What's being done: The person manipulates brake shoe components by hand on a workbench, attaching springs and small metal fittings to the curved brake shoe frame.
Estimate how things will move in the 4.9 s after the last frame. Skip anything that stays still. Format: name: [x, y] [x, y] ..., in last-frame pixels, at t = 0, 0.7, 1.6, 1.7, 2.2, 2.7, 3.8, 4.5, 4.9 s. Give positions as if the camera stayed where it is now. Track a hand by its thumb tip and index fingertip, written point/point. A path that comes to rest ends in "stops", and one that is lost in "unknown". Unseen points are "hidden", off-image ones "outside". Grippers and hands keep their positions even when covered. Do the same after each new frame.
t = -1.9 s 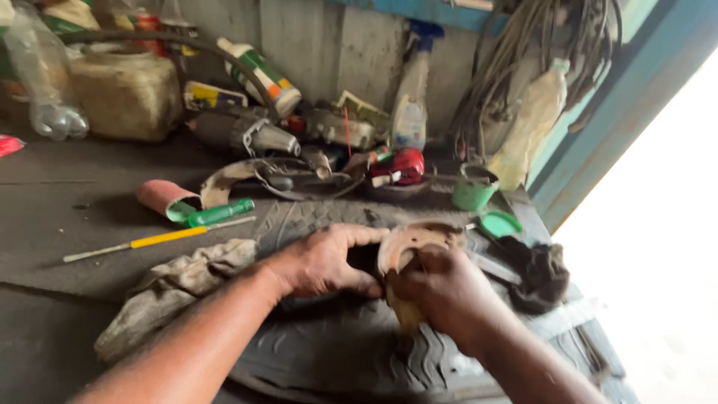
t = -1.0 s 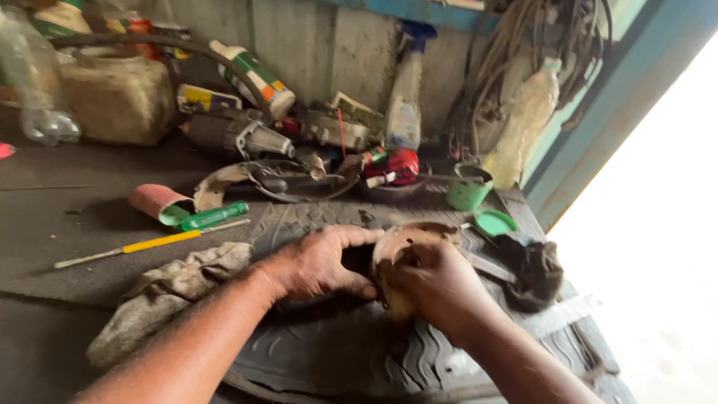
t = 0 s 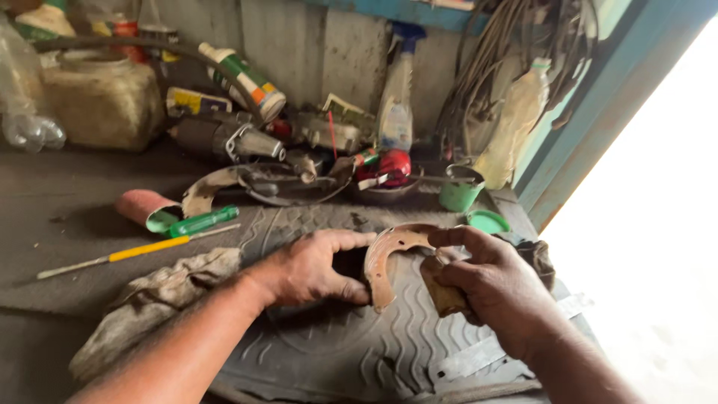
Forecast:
rusty curved brake shoe with lever: [383, 247] [385, 247] [382, 245] [380, 244] [384, 244] [382, 243] [385, 247] [395, 146] [333, 146]
folded tan sandpaper: [444, 291] [415, 265] [386, 317] [385, 323] [380, 310] [385, 313] [430, 309] [422, 322] [422, 322]
black rag: [537, 261] [537, 261] [537, 261] [537, 261] [537, 261] [537, 261] [537, 261] [511, 279] [497, 289]
left hand: [367, 303]/[378, 240] [369, 303]/[376, 238] [366, 305]/[377, 240] [363, 305]/[378, 240] [366, 304]/[377, 240] [364, 296]/[374, 232] [385, 231]/[374, 232] [384, 201]/[401, 169] [323, 153]/[325, 134]
right hand: [441, 269]/[430, 249] [421, 265]/[432, 261] [378, 278]/[388, 277] [379, 284]/[379, 278] [374, 289]/[370, 277] [376, 293]/[373, 280] [415, 299]/[424, 306] [482, 230]/[485, 218] [489, 260]/[500, 265]

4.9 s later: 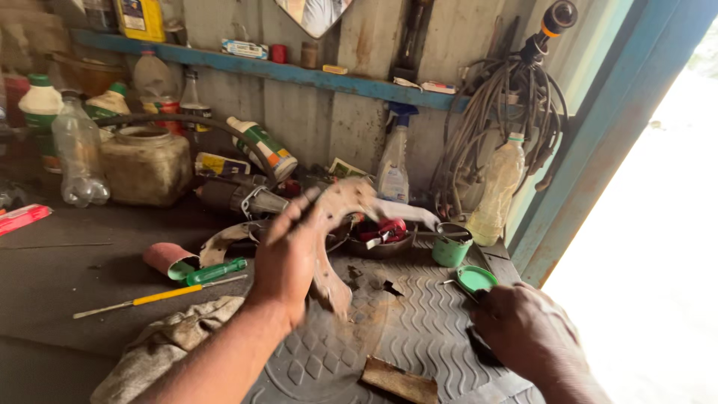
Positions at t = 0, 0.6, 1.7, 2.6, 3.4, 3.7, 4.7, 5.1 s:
rusty curved brake shoe with lever: [331, 210] [358, 284] [379, 269] [371, 288] [367, 287] [363, 324] [366, 298] [371, 296]
black rag: [482, 342] [480, 291] [380, 302] [413, 302] [427, 289] [432, 291] [448, 295] [436, 303]
left hand: [322, 216]/[325, 199] [352, 252]/[373, 274] [360, 257]/[375, 262] [371, 263]/[377, 265] [359, 248]/[374, 268] [363, 247]/[385, 274] [374, 272]/[376, 285] [376, 273]/[378, 285]
right hand: [475, 313]/[488, 318] [496, 281]/[490, 252] [378, 360]/[352, 353] [424, 319]/[410, 296] [439, 270]/[429, 252] [376, 282]/[372, 266] [452, 300]/[440, 286] [444, 300]/[438, 287]

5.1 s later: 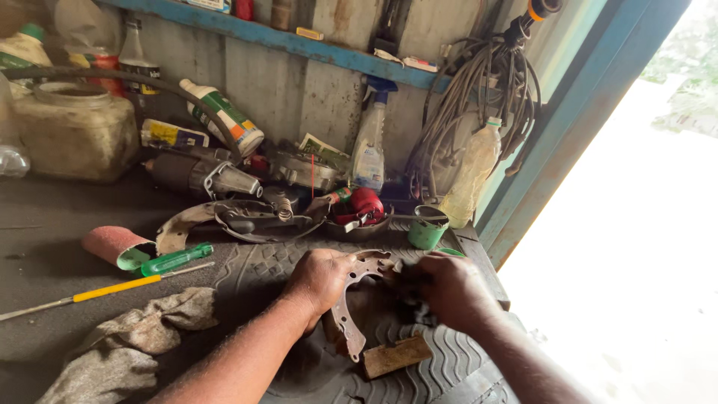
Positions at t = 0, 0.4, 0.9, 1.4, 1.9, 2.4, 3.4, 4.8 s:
rusty curved brake shoe with lever: [347, 282] [345, 279] [348, 270] [364, 306] [339, 307] [348, 306] [340, 305] [302, 266]
black rag: [408, 287] [452, 304] [438, 286] [465, 272] [444, 304] [435, 311] [354, 244] [397, 287]
left hand: [353, 258]/[354, 270] [351, 256]/[355, 263] [368, 253]/[375, 251] [329, 305]/[369, 291] [328, 258]/[304, 265] [334, 247]/[324, 248] [328, 243]/[339, 231] [300, 186]/[310, 194]
right hand: [419, 285]/[414, 273] [466, 294]/[462, 290] [446, 287]/[438, 271] [462, 276]/[460, 268] [441, 307]/[429, 294] [421, 312]/[408, 297] [348, 271]/[335, 258] [392, 298]/[384, 272]

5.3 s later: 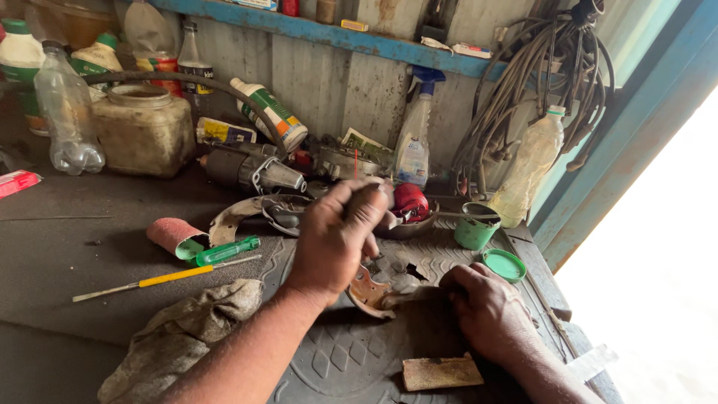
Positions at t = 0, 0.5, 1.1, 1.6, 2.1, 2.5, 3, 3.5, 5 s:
rusty curved brake shoe with lever: [363, 283] [372, 292] [435, 250] [349, 258] [357, 260] [370, 261] [368, 267] [374, 302] [372, 301]
black rag: [449, 314] [456, 319] [464, 298] [490, 340] stops
red oil can: [409, 203] [409, 203] [409, 203] [409, 203] [409, 203] [405, 193] [427, 167] [581, 382] [534, 297]
left hand: [380, 197]/[389, 191] [387, 217]/[392, 206] [453, 266]/[453, 224] [325, 180]/[332, 176] [340, 191]/[353, 194] [369, 203]/[375, 196] [358, 201]/[366, 195] [388, 223]/[389, 219] [399, 241]/[396, 224]
right hand: [452, 296]/[445, 282] [461, 301]/[453, 289] [454, 301]/[457, 292] [462, 248]/[462, 237] [385, 216]/[415, 210] [400, 213]/[408, 214] [458, 180]/[472, 172] [633, 329]/[635, 318] [495, 219]/[509, 226]

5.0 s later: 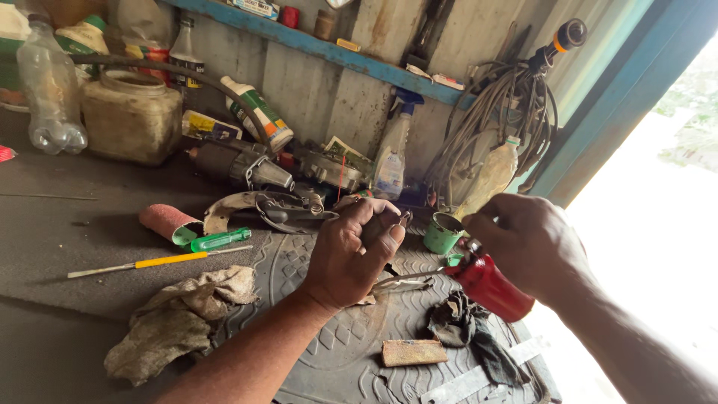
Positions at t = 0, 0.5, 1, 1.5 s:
red oil can: [492, 287] [485, 276] [451, 270] [427, 252]
right hand: [470, 221]/[478, 229] [448, 212]/[456, 216] [427, 212]/[436, 206] [429, 209]/[432, 198]

